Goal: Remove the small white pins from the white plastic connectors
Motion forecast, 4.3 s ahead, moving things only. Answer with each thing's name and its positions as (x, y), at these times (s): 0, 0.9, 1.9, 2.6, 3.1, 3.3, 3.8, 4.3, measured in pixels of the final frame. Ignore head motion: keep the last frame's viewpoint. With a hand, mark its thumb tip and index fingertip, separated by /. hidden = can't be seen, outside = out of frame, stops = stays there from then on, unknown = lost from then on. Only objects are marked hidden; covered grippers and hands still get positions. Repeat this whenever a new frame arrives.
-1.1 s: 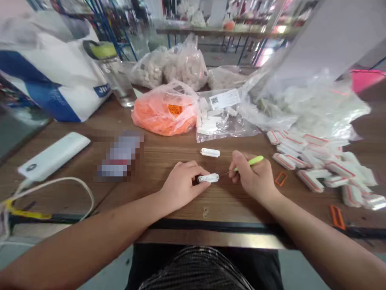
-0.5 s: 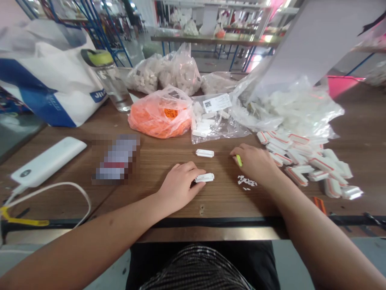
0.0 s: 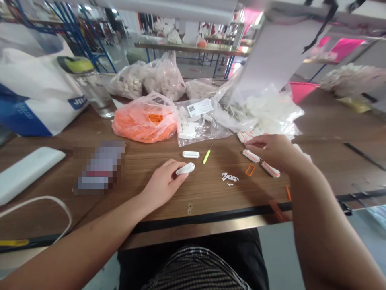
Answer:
orange plastic frame: (250, 170) (232, 163) (190, 169) (193, 170) (192, 171) (194, 173) (192, 173) (189, 168)
left hand: (186, 173)/(189, 168) (190, 177)/(194, 160) (191, 174)/(193, 163) (194, 177)/(194, 165) (195, 176)/(192, 166) (194, 177)/(193, 167) (194, 177)/(192, 166) (192, 176)/(188, 164)
right hand: (248, 148)/(245, 149) (235, 157)/(238, 158) (195, 184)/(189, 185) (193, 170)/(191, 169) (196, 168)/(190, 175) (195, 167)/(191, 172) (192, 171)/(192, 170) (189, 171)/(188, 167)

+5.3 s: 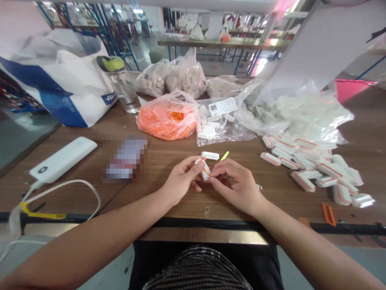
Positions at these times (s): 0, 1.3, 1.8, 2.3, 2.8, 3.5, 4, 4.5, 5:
white plastic connector: (204, 169) (205, 169) (207, 175) (209, 182) (209, 185) (209, 180) (207, 173) (206, 172) (211, 169)
orange plastic frame: (204, 171) (204, 170) (205, 175) (207, 178) (208, 185) (209, 180) (207, 173) (206, 172) (210, 171)
left hand: (206, 163)/(206, 159) (208, 177)/(208, 155) (206, 178)/(212, 158) (208, 183)/(216, 166) (209, 174)/(220, 174) (208, 172)/(216, 169) (206, 173)/(210, 160) (210, 182)/(211, 159) (207, 169)/(208, 158)
right hand: (213, 177)/(210, 179) (212, 176)/(211, 178) (212, 176)/(209, 177) (212, 174)/(210, 179) (211, 175)/(211, 177) (210, 179)/(207, 166) (211, 175)/(209, 171) (210, 177)/(209, 171) (211, 177)/(206, 168)

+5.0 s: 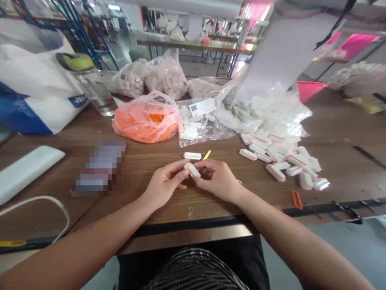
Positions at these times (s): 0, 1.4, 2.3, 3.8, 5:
clear labeled bag of white connectors: (203, 122) (193, 124) (198, 119) (205, 125) (205, 125)
handful of white plastic connectors: hidden hidden hidden (219, 144) (219, 154)
left hand: (188, 171)/(190, 159) (189, 174)/(192, 169) (188, 172)/(191, 168) (188, 171)/(191, 167) (196, 193)/(203, 176)
right hand: (193, 178)/(188, 170) (193, 137)/(191, 125) (203, 126)/(201, 119) (217, 152)/(213, 142) (204, 180)/(193, 183)

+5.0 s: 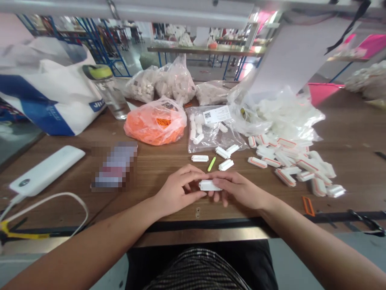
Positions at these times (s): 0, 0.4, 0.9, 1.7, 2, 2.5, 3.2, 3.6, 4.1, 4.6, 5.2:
white plastic connector: (209, 185) (206, 183) (205, 178) (199, 174) (199, 181) (201, 182) (201, 182) (200, 183) stops
left hand: (204, 193)/(210, 177) (204, 186)/(205, 180) (202, 185)/(203, 174) (200, 180)/(202, 168) (202, 185)/(204, 181) (199, 191)/(200, 175) (195, 188)/(198, 180) (197, 188)/(198, 185) stops
right hand: (212, 181)/(201, 184) (211, 181)/(203, 177) (210, 183)/(205, 179) (214, 187)/(206, 182) (247, 177)/(245, 181) (248, 183)/(246, 188) (249, 182)/(254, 188) (205, 182)/(209, 185) (199, 181)/(200, 186) stops

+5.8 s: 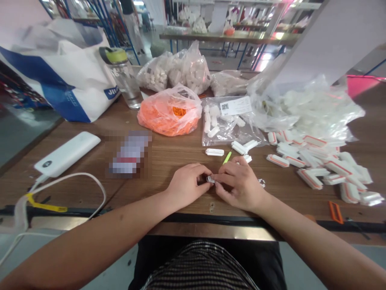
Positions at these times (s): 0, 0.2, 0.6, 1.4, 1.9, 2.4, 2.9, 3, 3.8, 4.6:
right hand: (217, 182)/(211, 181) (217, 181)/(213, 184) (241, 165)/(234, 169) (266, 175)/(263, 180) (265, 179)/(264, 183) (230, 172)/(230, 178) (215, 172)/(215, 176) (215, 172)/(215, 177) (260, 171)/(258, 175) (264, 175)/(262, 179)

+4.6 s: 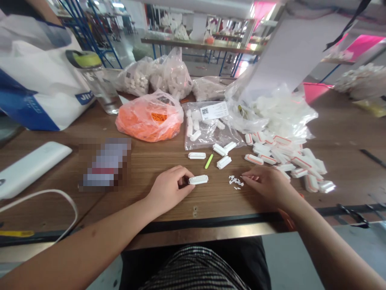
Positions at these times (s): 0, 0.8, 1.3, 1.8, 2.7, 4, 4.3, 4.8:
right hand: (243, 176)/(242, 179) (242, 175)/(242, 182) (198, 181)/(199, 187) (194, 179)/(196, 185) (235, 172)/(236, 177) (240, 174)/(236, 178) (239, 175)/(242, 183) (242, 171)/(246, 181)

